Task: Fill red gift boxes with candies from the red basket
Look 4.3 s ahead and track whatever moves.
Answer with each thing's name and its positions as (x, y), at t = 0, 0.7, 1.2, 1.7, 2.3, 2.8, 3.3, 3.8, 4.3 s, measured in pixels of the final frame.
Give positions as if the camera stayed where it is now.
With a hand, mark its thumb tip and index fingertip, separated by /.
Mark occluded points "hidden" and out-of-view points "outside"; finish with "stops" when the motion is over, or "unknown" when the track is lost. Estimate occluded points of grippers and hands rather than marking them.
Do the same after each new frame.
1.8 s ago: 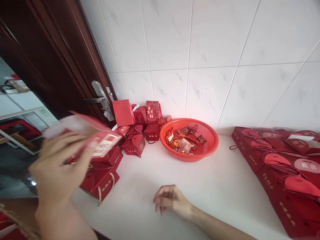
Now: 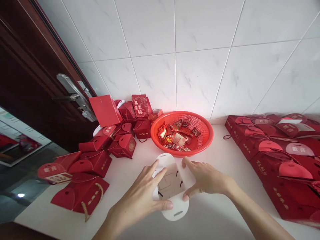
red gift box with white lining and cord handles: (171, 186) (175, 178) (172, 180) stops
left hand: (172, 205)/(171, 167) (171, 190)/(171, 164) (172, 142)/(174, 135) (176, 140)/(180, 135) (171, 132)/(176, 118) (172, 155)/(173, 151) (180, 142)/(186, 140) (183, 131)/(186, 121) (183, 133)/(187, 130)
right hand: (183, 200)/(183, 171) (188, 187)/(187, 167) (192, 152)/(190, 154) (188, 148)/(193, 156) (187, 142)/(187, 146) (184, 134)/(184, 137) (187, 131)/(187, 134) (185, 134)/(186, 128) (185, 126)/(185, 132)

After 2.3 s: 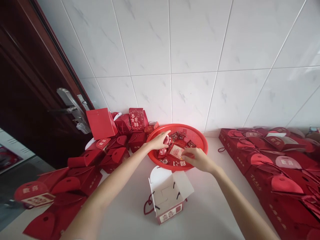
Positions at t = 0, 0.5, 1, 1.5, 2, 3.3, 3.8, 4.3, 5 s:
handful of wrapped candies: hidden hidden hidden hidden (180, 142) (195, 136) stops
pale pink square snack packet: (177, 152) (180, 152) hidden hidden hidden (185, 144) (182, 151) (192, 153) (192, 153)
left hand: (167, 146)/(172, 132) (168, 170)/(168, 165) (175, 156)/(182, 153) (179, 144)/(181, 134) (179, 146)/(182, 144) (186, 152)/(188, 144) (178, 145)/(180, 143) (177, 156)/(176, 151) (171, 149)/(175, 149)
right hand: (182, 156)/(182, 160) (180, 148)/(180, 151) (182, 145)/(183, 148) (181, 148)/(182, 141) (181, 140)/(180, 146) (193, 135)/(194, 136) stops

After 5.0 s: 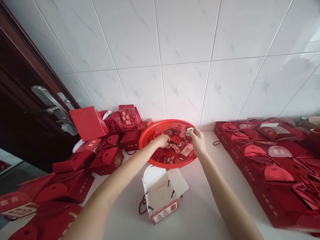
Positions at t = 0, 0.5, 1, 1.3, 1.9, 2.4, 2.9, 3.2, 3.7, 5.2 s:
left hand: (166, 146)/(170, 146) (172, 154)/(171, 149) (178, 136)/(177, 134) (179, 131)/(179, 129) (168, 133)/(174, 130) (162, 145)/(167, 135) (168, 132)/(172, 130) (174, 131)/(177, 127) (176, 135)/(179, 133) (179, 146)/(179, 142)
right hand: (187, 130)/(188, 131) (186, 131)/(188, 131) (185, 131)/(187, 132) (185, 131)/(186, 131) (179, 133)/(184, 135) (183, 131)/(187, 134) (186, 128)/(185, 131) (182, 129)/(180, 131) (189, 126)/(189, 130) (189, 126)/(189, 130)

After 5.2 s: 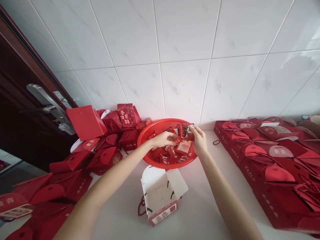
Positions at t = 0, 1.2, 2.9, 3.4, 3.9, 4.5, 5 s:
red gift box with white lining and cord handles: (161, 198) (159, 203) (159, 211) (161, 207) (161, 207) (166, 199) (167, 195)
handful of wrapped candies: (189, 130) (155, 191) (156, 214) (156, 210) (161, 204) hidden hidden
left hand: (178, 145)/(179, 142) (139, 190)/(144, 184) (150, 176)/(157, 175) (150, 177)/(157, 173) (151, 178)/(159, 177) (158, 202)/(173, 186) (159, 180)/(152, 181)
right hand: (189, 125)/(189, 129) (146, 179)/(150, 181) (167, 199)/(164, 211) (171, 209)/(172, 221) unknown

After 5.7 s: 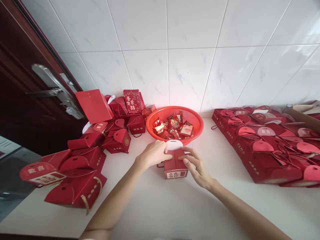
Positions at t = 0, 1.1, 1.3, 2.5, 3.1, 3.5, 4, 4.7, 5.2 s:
red gift box with white lining and cord handles: (175, 163) (175, 164) (175, 163) (176, 168) (176, 167) (175, 168) (185, 163) (195, 159) (194, 164)
left hand: (170, 157)/(164, 156) (167, 151)/(161, 151) (168, 155)/(162, 152) (173, 163)/(166, 157) (176, 157)/(166, 160) (164, 165)/(171, 155) (177, 145)/(181, 136) (192, 159)/(189, 137) (190, 160)/(194, 156)
right hand: (185, 159)/(177, 160) (185, 154)/(184, 151) (183, 156)/(184, 153) (184, 163)/(181, 167) (179, 165)/(191, 163) (181, 165)/(188, 164) (180, 148)/(184, 147) (190, 141)/(191, 137) (192, 155)/(191, 144)

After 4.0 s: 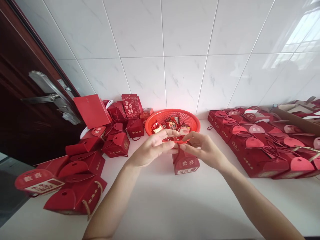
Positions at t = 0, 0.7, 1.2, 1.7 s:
red gift box with white lining and cord handles: (185, 160) (194, 156) (193, 162) (198, 161)
left hand: (177, 143)/(180, 135) (191, 157)/(187, 136) (189, 159)/(193, 155) (197, 158)/(197, 149)
right hand: (180, 146)/(183, 145) (188, 139)/(189, 136) (191, 153)/(189, 143) (201, 144)/(195, 143)

